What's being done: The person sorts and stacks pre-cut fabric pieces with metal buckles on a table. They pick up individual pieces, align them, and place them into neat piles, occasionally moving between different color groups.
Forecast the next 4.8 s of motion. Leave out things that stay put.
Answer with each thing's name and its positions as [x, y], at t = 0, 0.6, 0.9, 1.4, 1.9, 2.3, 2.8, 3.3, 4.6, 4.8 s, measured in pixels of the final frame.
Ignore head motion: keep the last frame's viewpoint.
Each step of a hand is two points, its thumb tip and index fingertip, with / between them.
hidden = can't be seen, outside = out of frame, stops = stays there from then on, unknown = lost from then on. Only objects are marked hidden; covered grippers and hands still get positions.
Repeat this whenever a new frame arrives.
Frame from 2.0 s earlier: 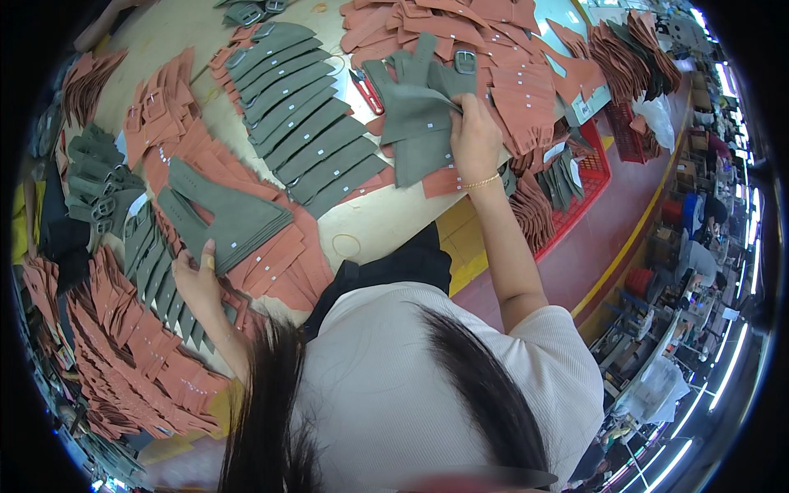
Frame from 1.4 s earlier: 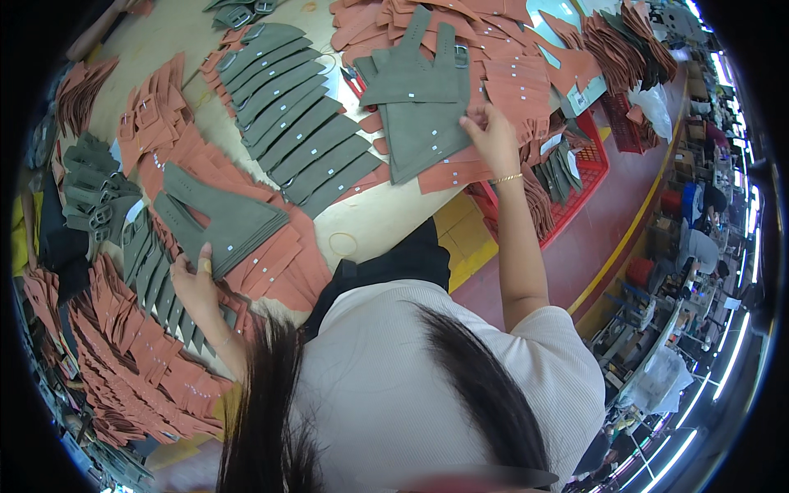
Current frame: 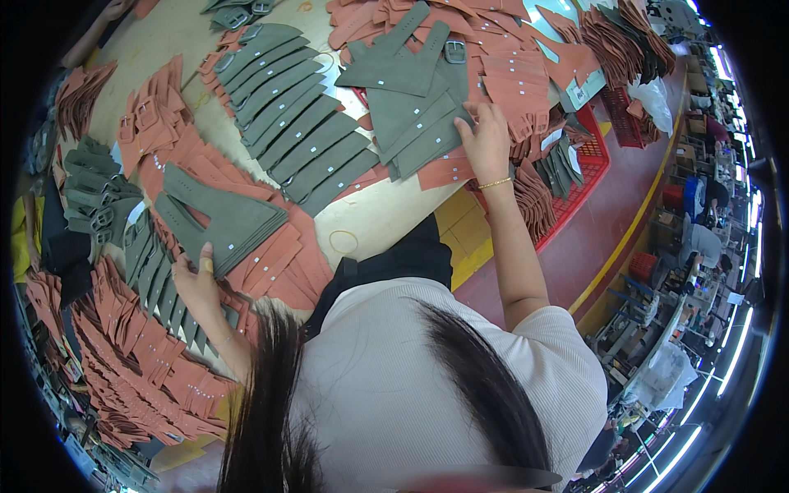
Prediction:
left hand: [207, 244]/[195, 264] [207, 245]/[194, 260] [206, 244]/[194, 258] [206, 238]/[175, 242] [404, 120]/[399, 74] [398, 118]/[407, 82] [417, 132]/[416, 92] [424, 165]/[428, 106] [401, 142]/[421, 102] [402, 141]/[424, 104]
right hand: [459, 121]/[468, 106] [461, 88]/[459, 88] [464, 100]/[459, 97] [454, 97]/[460, 92] [445, 84]/[429, 81] [423, 103]/[422, 110] [467, 128]/[466, 114] [445, 117]/[453, 112] [466, 116]/[455, 123] [456, 149]/[448, 156]

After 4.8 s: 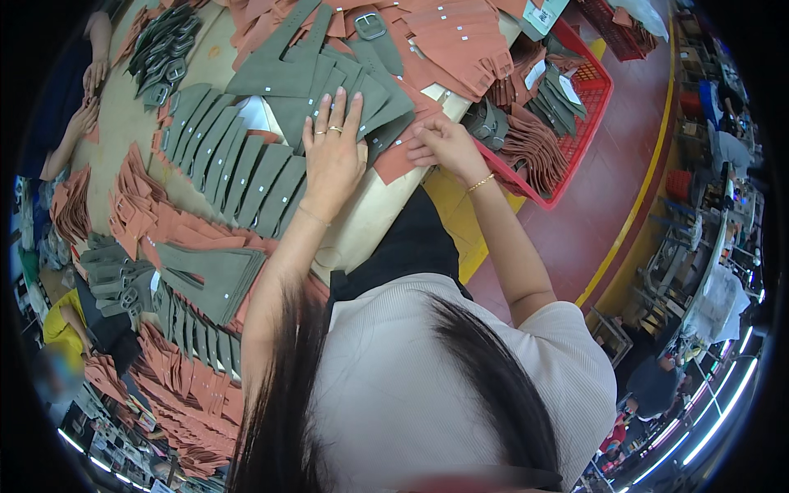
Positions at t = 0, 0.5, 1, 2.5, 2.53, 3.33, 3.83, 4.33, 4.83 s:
green fabric piece with straps: [386, 131] [376, 129] [375, 128] [393, 149] [390, 151] [394, 130] [406, 142] stops
left hand: [352, 141]/[356, 96] [343, 120]/[345, 92] [339, 119]/[340, 83] [340, 126]/[352, 92] [340, 127]/[352, 92] [339, 131]/[354, 97] [372, 141]/[371, 101] [382, 125]/[369, 87] [352, 176]/[321, 137]
right hand: [413, 126]/[410, 135] [380, 129]/[381, 128] [379, 139]/[380, 131] [373, 126]/[381, 131] [365, 122]/[372, 130] [365, 131]/[379, 144] [424, 146]/[425, 157] [413, 150]/[417, 156] [456, 145]/[426, 125]

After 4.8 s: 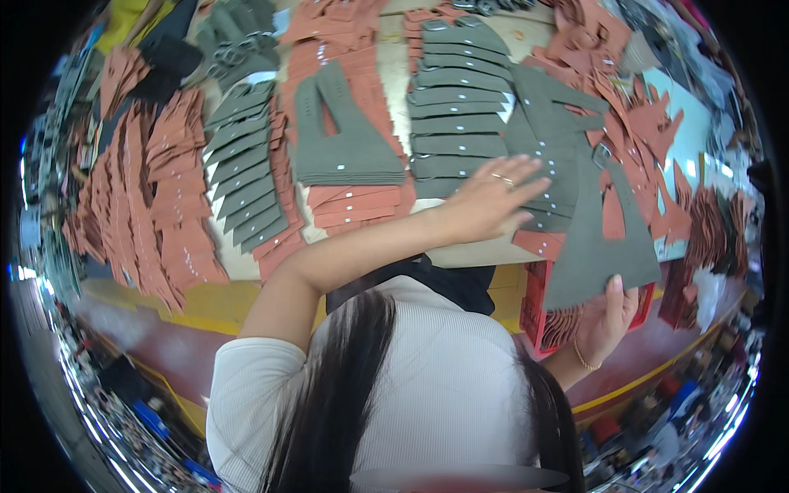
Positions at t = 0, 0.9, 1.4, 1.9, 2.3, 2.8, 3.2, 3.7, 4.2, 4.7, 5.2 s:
green fabric piece with straps: [604, 253] [343, 144] [340, 141] [337, 142] [338, 137] [337, 138] [338, 143] [341, 139] hidden hidden hidden
bunch of green buckled fabric pieces: [343, 148] hidden hidden hidden hidden hidden hidden hidden [334, 137] [334, 106] [327, 104]
left hand: [520, 217]/[539, 179] [291, 154]/[309, 155] [309, 159]/[309, 163] [308, 158]/[307, 162] [308, 156]/[307, 159] [310, 154]/[309, 159] [311, 156]/[311, 161] [308, 148]/[318, 150] [328, 150]/[330, 146] [333, 156]/[333, 144] [338, 149]/[338, 140]
right hand: [615, 278]/[610, 254] [357, 163]/[351, 189] [442, 163]/[443, 177] [484, 153]/[481, 121] [484, 185]/[481, 154] [476, 182]/[474, 171] [464, 81]/[477, 70] [464, 21]/[467, 14] [360, 189]/[353, 169] [272, 145]/[268, 135] [268, 166]/[264, 155]

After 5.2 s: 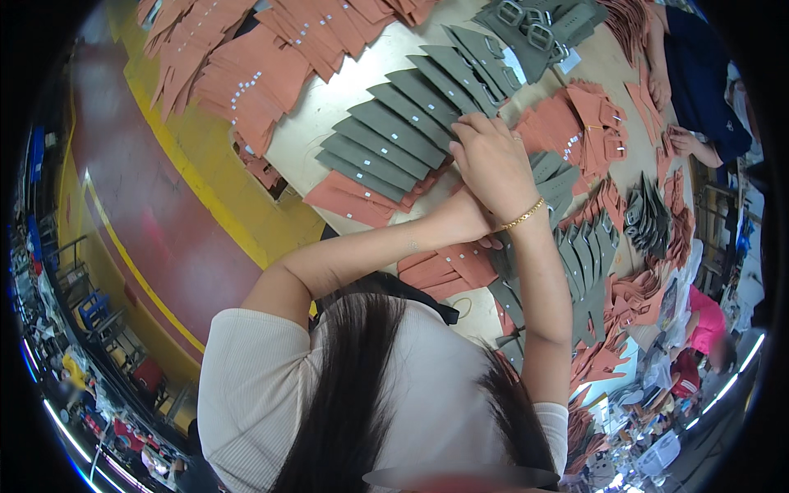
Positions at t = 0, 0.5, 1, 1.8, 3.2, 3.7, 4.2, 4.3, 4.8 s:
bunch of green buckled fabric pieces: [545, 187] [537, 199] [535, 204] [528, 203] [574, 254] [595, 222] [637, 178] [631, 171] [666, 163]
left hand: [508, 215]/[508, 202] [513, 228]/[508, 199] [519, 225]/[500, 202] [504, 183]/[499, 190] [604, 258]/[591, 232] [619, 224]/[603, 194] [661, 172]/[642, 158] [655, 166]/[637, 151] [675, 161]/[667, 152]
right hand: [457, 147]/[459, 130] [415, 171]/[422, 163] [402, 179]/[403, 170] [528, 242]/[531, 231] [586, 289]/[568, 248] [623, 268]/[620, 252] [638, 170]/[659, 175] [632, 167]/[650, 178] unknown

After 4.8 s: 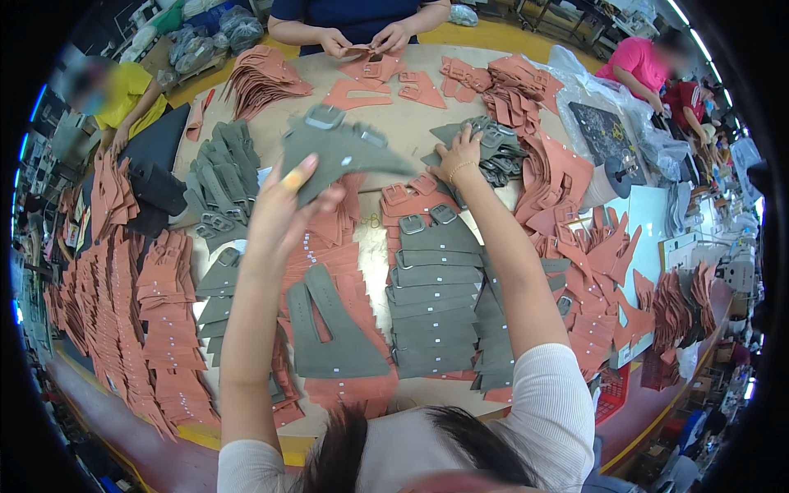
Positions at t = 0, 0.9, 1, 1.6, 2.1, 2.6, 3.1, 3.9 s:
bunch of green buckled fabric pieces: [335, 148] [381, 137] stops
green fabric piece with straps: hidden hidden hidden hidden [507, 371] [518, 374] [508, 364] [328, 340]
left hand: [312, 153]/[318, 148] [383, 154]/[394, 151] [354, 187]/[378, 180] [314, 356]/[291, 334] [302, 351]/[280, 335] [291, 353]/[285, 354] [301, 356]/[303, 349] [327, 379]/[320, 362]

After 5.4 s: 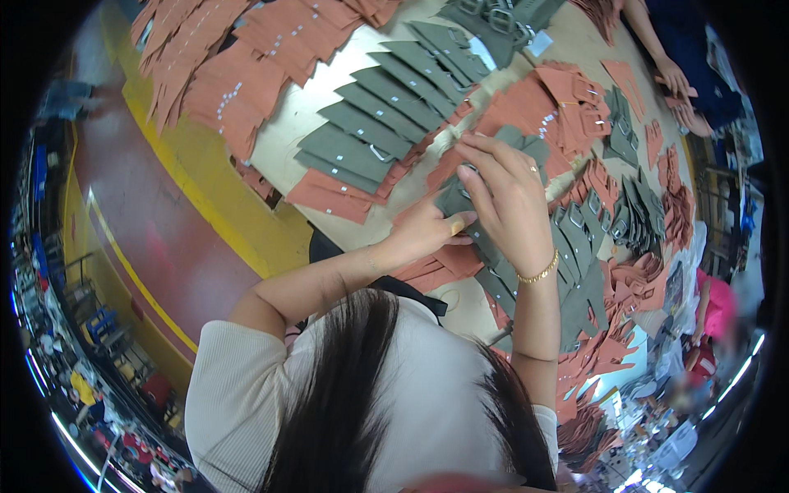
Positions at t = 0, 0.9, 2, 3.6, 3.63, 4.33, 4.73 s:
green fabric piece with straps: hidden hidden hidden hidden hidden [527, 357] [589, 400]
left hand: [475, 214]/[478, 203] [479, 246]/[476, 243] [498, 178]/[488, 169] [463, 192]/[454, 166] [455, 195]/[446, 166] [443, 197]/[422, 186] [457, 200]/[441, 199]
right hand: [467, 174]/[466, 151] [370, 196]/[366, 171] [513, 257]/[520, 249] [566, 370]/[572, 365] [567, 374]/[573, 369] [528, 364]/[525, 365] [592, 405]/[572, 418]

